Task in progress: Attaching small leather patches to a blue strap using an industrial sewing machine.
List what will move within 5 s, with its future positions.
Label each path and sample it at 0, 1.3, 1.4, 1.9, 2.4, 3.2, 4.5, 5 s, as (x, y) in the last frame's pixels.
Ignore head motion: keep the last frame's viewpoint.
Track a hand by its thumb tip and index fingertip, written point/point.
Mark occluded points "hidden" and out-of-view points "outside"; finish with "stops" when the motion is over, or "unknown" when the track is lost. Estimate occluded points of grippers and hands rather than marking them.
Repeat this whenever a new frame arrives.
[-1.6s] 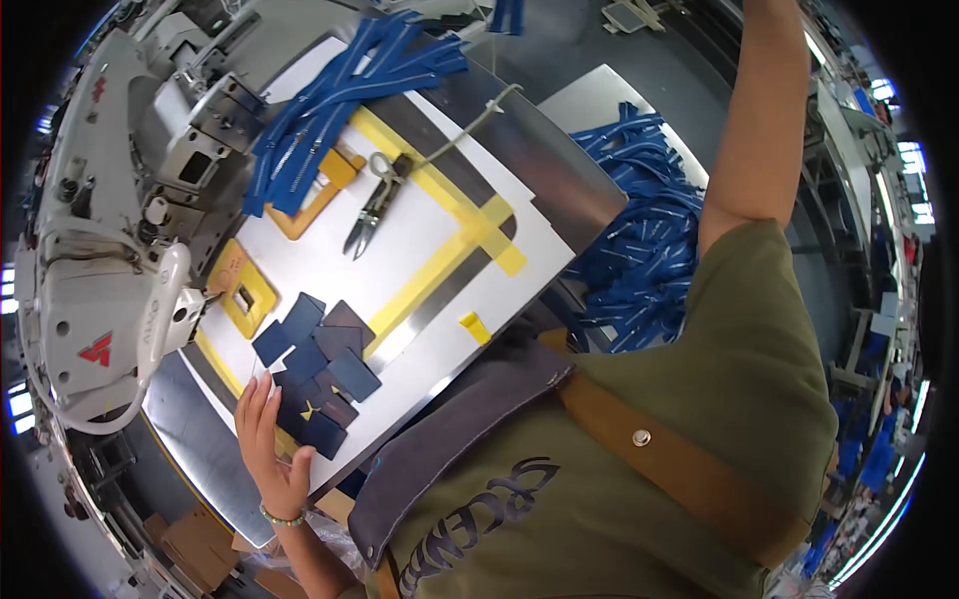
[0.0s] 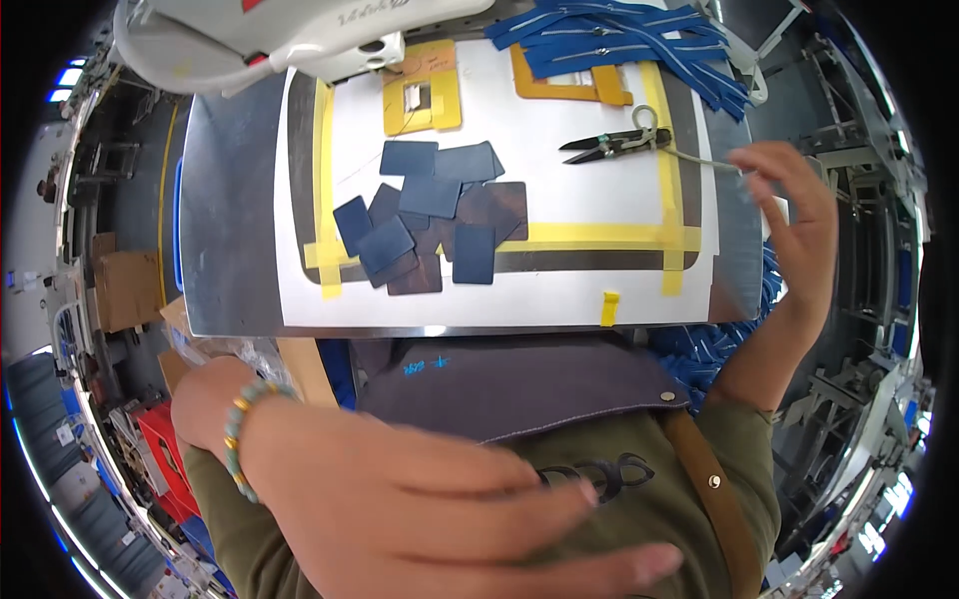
navy leather patch: (474, 253) (491, 235) (491, 236) (446, 175) (458, 128) (471, 100) (410, 100) (413, 100)
yellow hinged sewing template: (421, 93) (421, 93) (421, 93) (421, 93) (421, 93) (428, 103) (433, 111) (437, 112)
left hand: (505, 568)/(577, 591) (439, 253)/(464, 191) (434, 224)/(459, 169) (393, 153)/(403, 123) (450, 187)/(479, 141) (406, 138)/(421, 109) (392, 130)/(397, 118) (388, 139)/(407, 114)
right hand: (756, 181)/(748, 157) (517, 250)/(497, 204) (515, 247)/(502, 208) (469, 183)/(473, 170) (475, 124)/(483, 113) (494, 95)/(494, 88) (476, 101)/(458, 89) (487, 113)/(451, 94)

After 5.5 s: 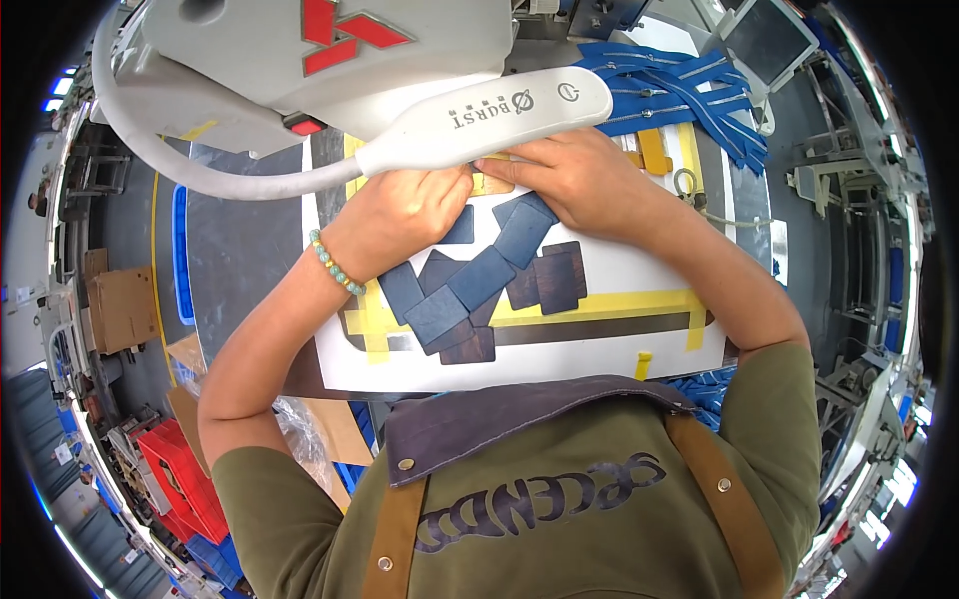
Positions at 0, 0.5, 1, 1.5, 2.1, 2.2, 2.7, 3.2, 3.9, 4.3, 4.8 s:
blue zipper strap: hidden hidden hidden hidden hidden hidden (826, 68) (742, 83) (566, 151) (565, 154) (556, 153)
navy leather patch: (468, 163) (470, 164) (471, 166) (467, 163) (462, 158) (460, 159) (448, 161) (452, 163) hidden hidden hidden
left hand: (435, 191)/(454, 171) (428, 208)/(451, 174) (440, 207)/(450, 173) (443, 208)/(447, 171) (432, 195)/(439, 169) (430, 191)/(436, 170) (425, 191)/(426, 183) (439, 202)/(437, 190) (454, 215)/(461, 167) stops
right hand: (528, 182)/(490, 167) (544, 176)/(513, 157) (556, 166)/(528, 150) (528, 191)/(499, 178) (629, 67)/(615, 51) (613, 68)/(604, 56) unknown

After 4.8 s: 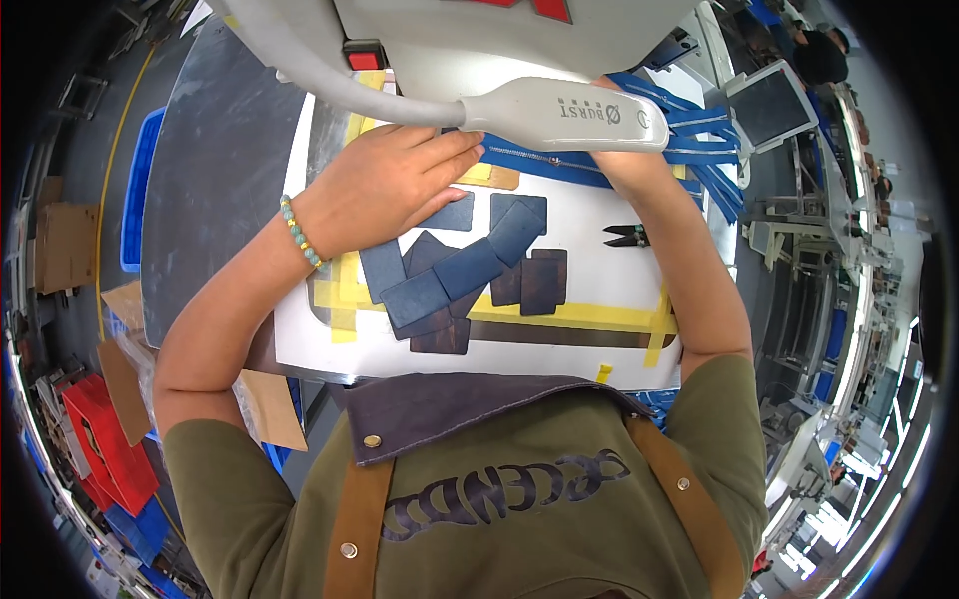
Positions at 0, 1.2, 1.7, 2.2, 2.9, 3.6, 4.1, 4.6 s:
blue zipper strap: (569, 165) (563, 153) (647, 170) (649, 176) (640, 175) (634, 172) stops
navy leather patch: (450, 213) (450, 213) (450, 213) (450, 213) (450, 213) (447, 214) (430, 211) (430, 211)
left hand: (453, 197)/(472, 154) (456, 188)/(464, 160) (456, 188)/(473, 150) (449, 182)/(476, 145) (425, 184)/(433, 154) (467, 203)/(464, 133) (379, 163)/(357, 121) (402, 191)/(426, 151)
right hand: (546, 113)/(536, 50) (560, 176)/(538, 165) (544, 180)/(510, 170) (544, 183)/(506, 169) (546, 181)/(485, 158) (551, 185)/(493, 149) (552, 184)/(492, 150) (539, 182)/(481, 161)

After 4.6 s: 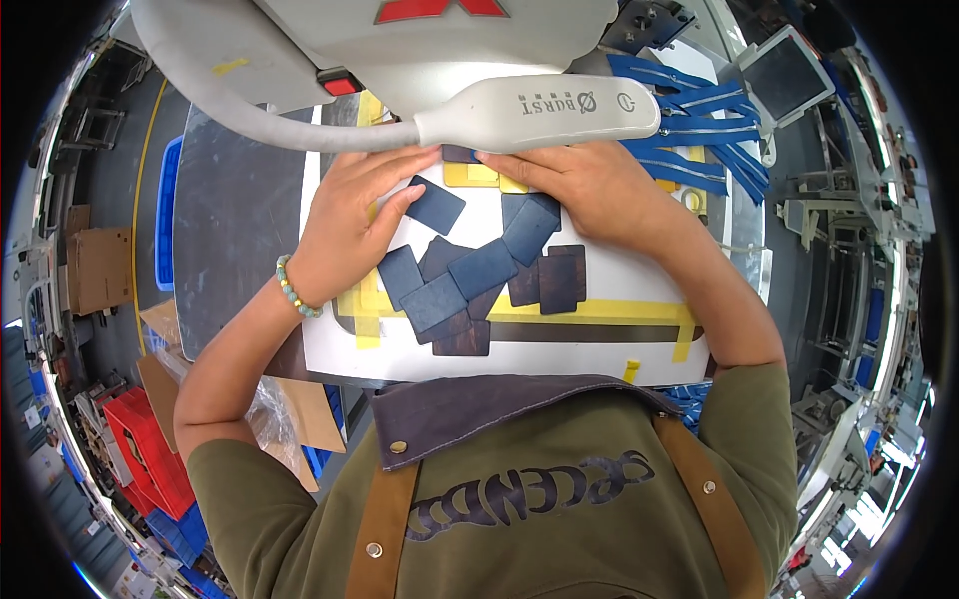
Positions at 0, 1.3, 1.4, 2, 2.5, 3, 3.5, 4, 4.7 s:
navy leather patch: (460, 154) hidden hidden hidden hidden hidden (490, 151) stops
left hand: (414, 199)/(433, 158) (474, 200)/(478, 164) (474, 200)/(479, 163) (450, 217)/(465, 163) (458, 205)/(465, 168) (453, 200)/(468, 166) (453, 205)/(473, 163) (453, 202)/(474, 160) (448, 198)/(471, 166)
right hand: (552, 177)/(490, 162) (555, 180)/(504, 166) (551, 179)/(499, 164) (546, 181)/(505, 163) (546, 179)/(504, 162) (553, 182)/(508, 163) (556, 198)/(513, 172) (564, 205)/(516, 168) (555, 206)/(501, 166)

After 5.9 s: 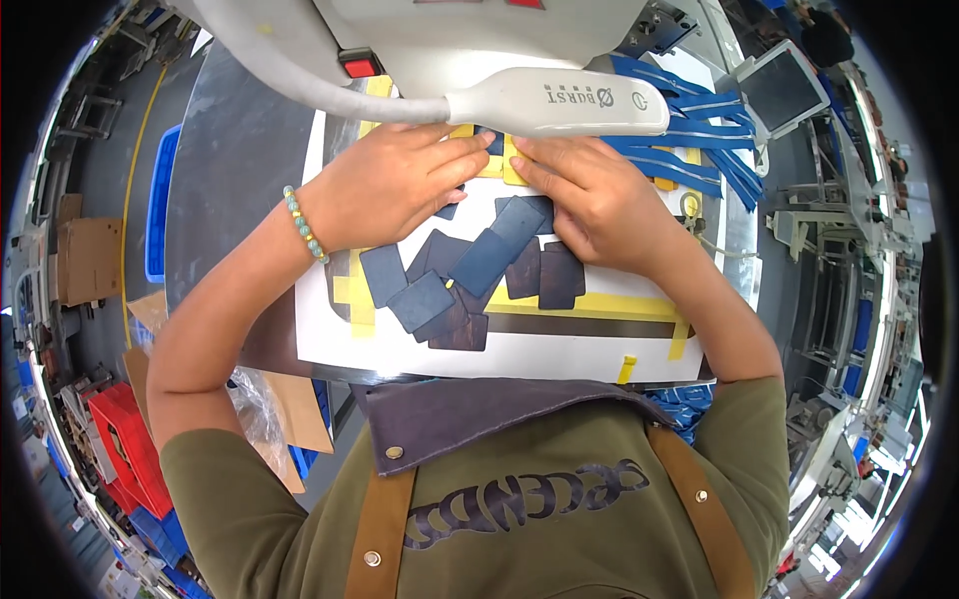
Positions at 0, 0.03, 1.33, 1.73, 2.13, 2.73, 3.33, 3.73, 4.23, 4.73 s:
blue zipper strap: (629, 156) (630, 155) (648, 158) (644, 161) (662, 159) (674, 178) (591, 167) (600, 184) (600, 194) (593, 216)
navy leather patch: (491, 142) (492, 143) (485, 135) (484, 136) (483, 136) (490, 141) (518, 179) (498, 163) (489, 167) (495, 179)
yellow hinged sewing template: (493, 156) (493, 156) (488, 147) (484, 146) (486, 143) (493, 148) (499, 134) stops
left hand: (454, 195)/(477, 161) (453, 194)/(479, 160) (450, 191)/(464, 150) (419, 164)/(427, 153) (403, 145)/(415, 127) (420, 162)/(435, 120) (501, 196)/(508, 166) (473, 152)/(483, 147) (485, 173)/(490, 146) (493, 186)/(491, 145)
right hand: (565, 205)/(524, 167) (564, 205)/(523, 167) (566, 195)/(512, 157) (562, 201)/(524, 157) (564, 176)/(538, 141) (566, 143)/(560, 136) (590, 177)/(584, 168) (562, 149)/(547, 160) (553, 153)/(534, 169) (522, 177)/(517, 182)

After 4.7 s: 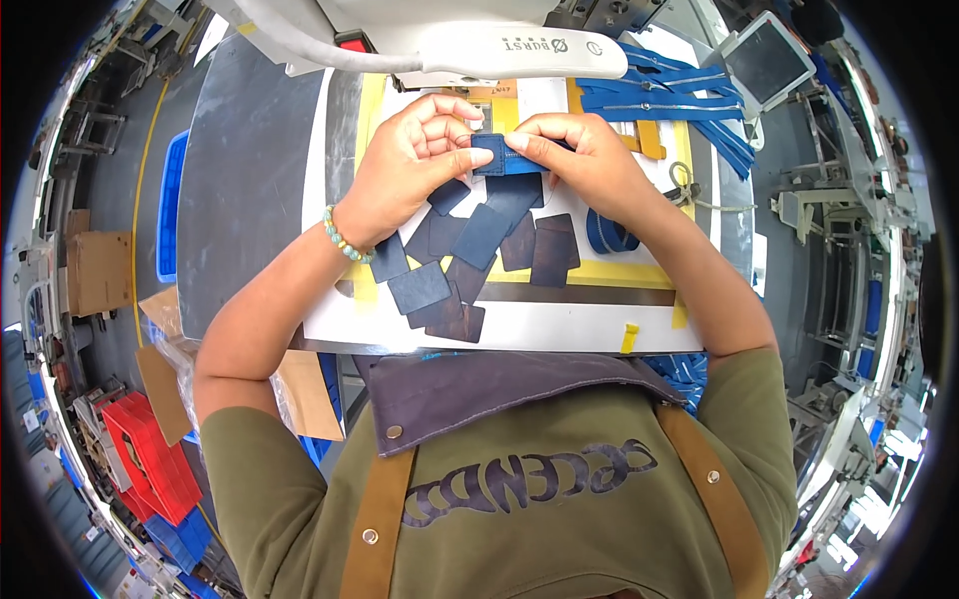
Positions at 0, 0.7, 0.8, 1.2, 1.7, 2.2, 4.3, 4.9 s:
blue zipper strap: (581, 180) (581, 179) (581, 178) (577, 180) (578, 178) (584, 204) (307, 110) (307, 110)
navy leather patch: (487, 153) (483, 147) (482, 148) (481, 149) (491, 148) (501, 134) (404, 102) (404, 102)
left hand: (484, 156)/(481, 121) (476, 163)/(487, 144) (476, 161)/(487, 145) (481, 161)/(485, 149) (476, 148)/(479, 141) (468, 121)/(481, 131) unknown
right hand: (510, 147)/(508, 154) (518, 155)/(511, 143) (517, 157)/(511, 145) (513, 162)/(513, 153) (505, 162)/(502, 148) (510, 135)/(508, 152) (552, 212)/(523, 195) (520, 207)/(508, 189)

